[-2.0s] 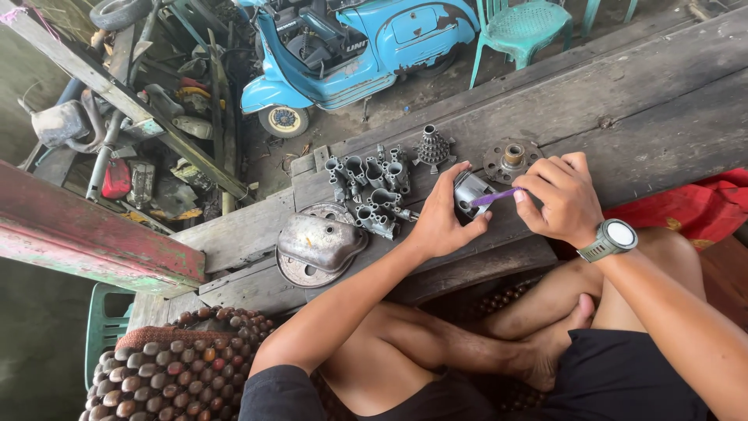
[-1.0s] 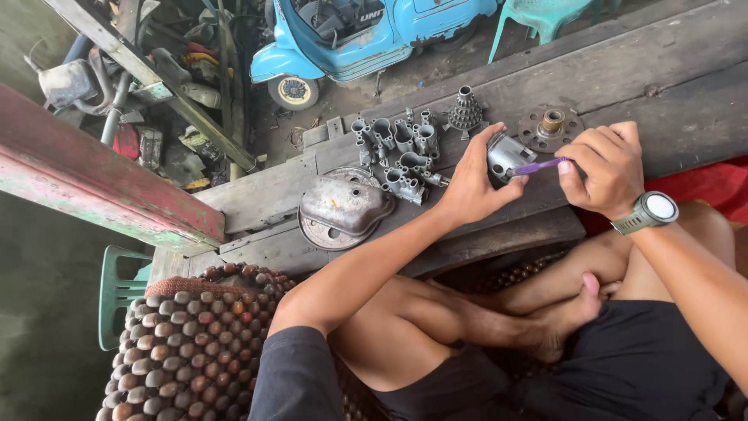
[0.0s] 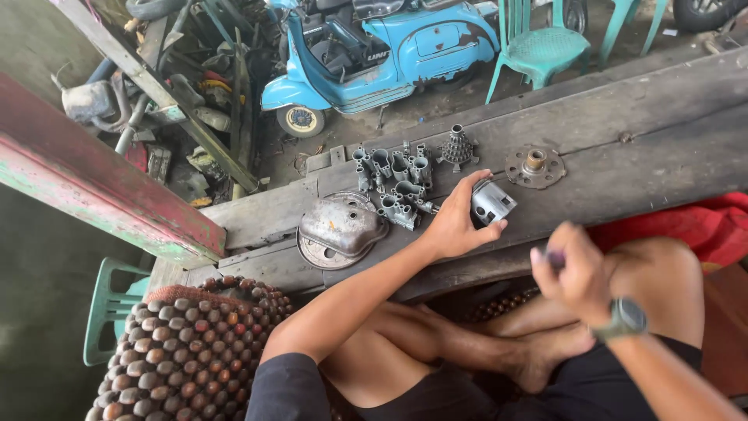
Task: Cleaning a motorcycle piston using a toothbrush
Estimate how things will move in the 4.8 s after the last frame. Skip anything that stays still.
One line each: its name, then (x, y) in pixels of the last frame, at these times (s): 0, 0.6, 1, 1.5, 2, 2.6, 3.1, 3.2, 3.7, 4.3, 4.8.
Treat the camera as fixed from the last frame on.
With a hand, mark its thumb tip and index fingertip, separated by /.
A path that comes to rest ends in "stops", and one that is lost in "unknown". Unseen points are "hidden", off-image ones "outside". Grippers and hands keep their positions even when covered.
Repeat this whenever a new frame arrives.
purple toothbrush: (554, 258) (474, 324) (475, 322) (473, 317) (543, 305) (520, 197) (517, 208) (520, 211) (514, 198) (523, 200) (527, 202)
right hand: (535, 252)/(552, 259) (480, 331)/(492, 340) (477, 334)/(477, 338) (479, 325)/(481, 324) (531, 305)/(530, 296) (521, 196)/(524, 185) (525, 194)/(519, 191) (520, 209)/(521, 192) (519, 196)/(523, 192) (531, 198)/(530, 195) (535, 201)/(535, 197)

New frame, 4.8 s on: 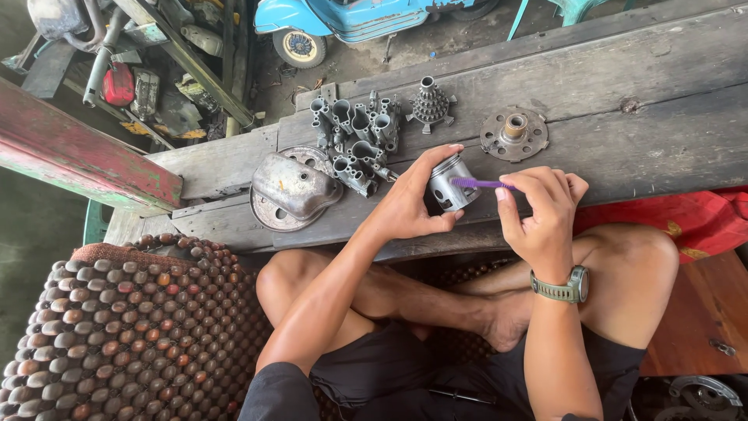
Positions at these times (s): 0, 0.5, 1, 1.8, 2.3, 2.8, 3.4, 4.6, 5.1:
silver metal piston: (453, 184) (455, 183) (452, 177) (447, 181) (447, 181) (448, 183) (448, 175) (469, 175) (456, 177)
purple toothbrush: (490, 185) (488, 190) (490, 177) (483, 165) (484, 162) (485, 171) (482, 163) (505, 171) (478, 169)
left hand: (458, 217)/(458, 149) (461, 217)/(459, 150) (459, 208)/(452, 143) (457, 211)/(446, 145) (456, 211)/(445, 142) (455, 212)/(448, 146) (454, 204)/(450, 138) (477, 205)/(466, 141) (460, 208)/(453, 141)
right hand: (500, 185)/(499, 180) (496, 188)/(496, 184) (498, 177)/(499, 174) (488, 172)/(494, 169) (489, 169)/(494, 168) (486, 175)/(490, 173) (490, 164)/(489, 161) (524, 173)/(520, 168) (488, 163)/(485, 159)

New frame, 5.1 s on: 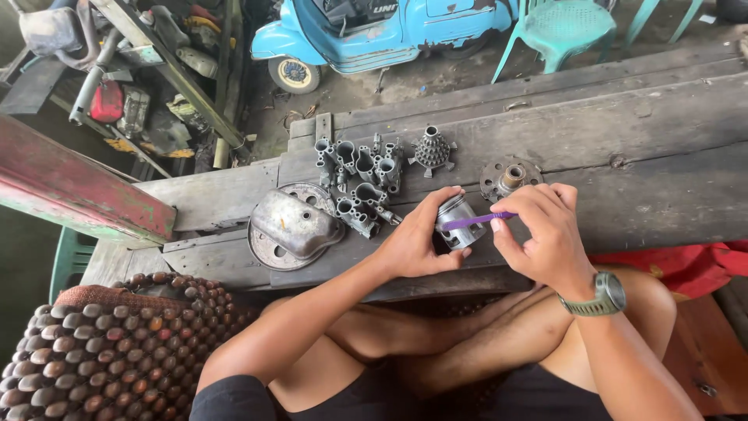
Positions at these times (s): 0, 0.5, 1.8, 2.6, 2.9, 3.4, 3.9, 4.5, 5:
silver metal piston: (459, 223) (456, 229) (458, 229) (461, 234) (460, 240) (456, 242) stops
purple toothbrush: (483, 219) (484, 229) (496, 241) (488, 251) (491, 251) (497, 245) (494, 252) (486, 252) (493, 249)
left hand: (463, 255)/(457, 187) (458, 263)/(458, 196) (462, 263)/(462, 194) (465, 269)/(466, 201) (464, 274)/(468, 204) (467, 278)/(465, 206) (470, 279)/(469, 211) stops
right hand: (493, 214)/(491, 210) (493, 228)/(494, 221) (506, 241)/(506, 231) (503, 249)/(500, 240) (503, 249)/(501, 240) (510, 244)/(507, 235) (506, 252)/(504, 242) (499, 252)/(497, 242) (504, 247)/(503, 240)

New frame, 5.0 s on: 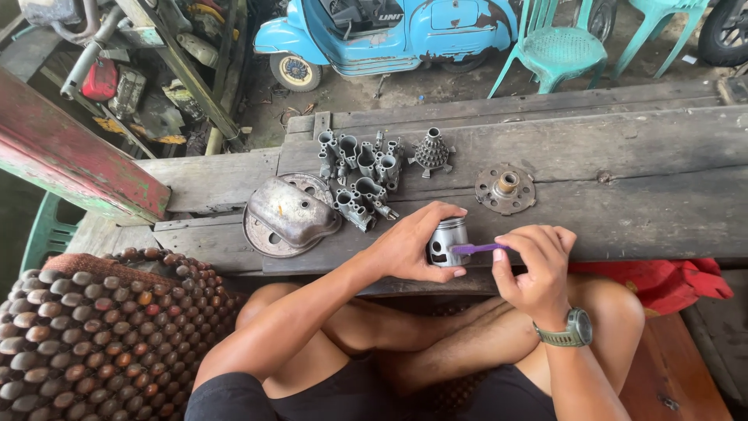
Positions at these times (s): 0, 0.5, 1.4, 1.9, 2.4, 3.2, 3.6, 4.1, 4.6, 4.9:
purple toothbrush: (485, 248) (476, 255) (483, 249) (475, 256) (474, 259) (479, 253) (477, 253) (484, 248) (482, 251) (487, 246)
right hand: (495, 246)/(494, 240) (484, 252)/(483, 245) (493, 248)/(490, 241) (486, 256)/(482, 248) (489, 256)/(481, 249) (495, 251)/(485, 242) (493, 251)/(483, 241) (502, 245)/(489, 234) stops

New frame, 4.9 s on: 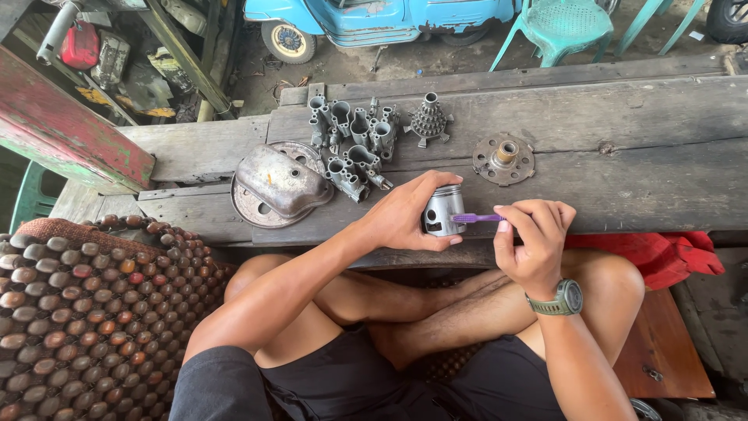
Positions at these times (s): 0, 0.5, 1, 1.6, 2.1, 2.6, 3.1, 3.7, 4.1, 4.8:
purple toothbrush: (485, 218) (480, 222) (472, 231) (486, 219) (481, 223) (468, 232) (476, 226) (482, 221) stops
right hand: (504, 217)/(492, 207) (500, 220)/(488, 211) (490, 228)/(480, 217) (503, 218)/(492, 208) (498, 221)/(488, 211) (487, 227)/(475, 217) (493, 224)/(484, 213) (500, 219)/(490, 210) stops

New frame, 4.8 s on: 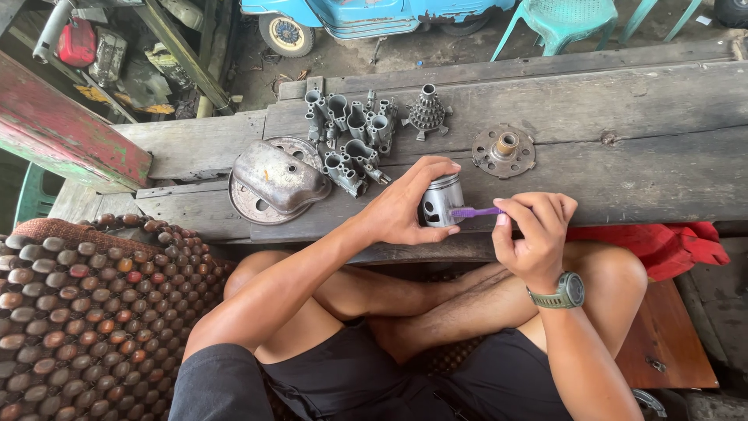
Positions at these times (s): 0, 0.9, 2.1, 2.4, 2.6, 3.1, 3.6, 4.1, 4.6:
purple toothbrush: (483, 212) (483, 212) (480, 213) (470, 220) (484, 210) (482, 213) (474, 219) stops
right hand: (503, 211)/(492, 200) (502, 211)/(491, 201) (497, 211)/(487, 200) (487, 219)/(476, 209) (502, 210)/(492, 199) (498, 212)/(488, 202) (492, 218)/(482, 207) stops

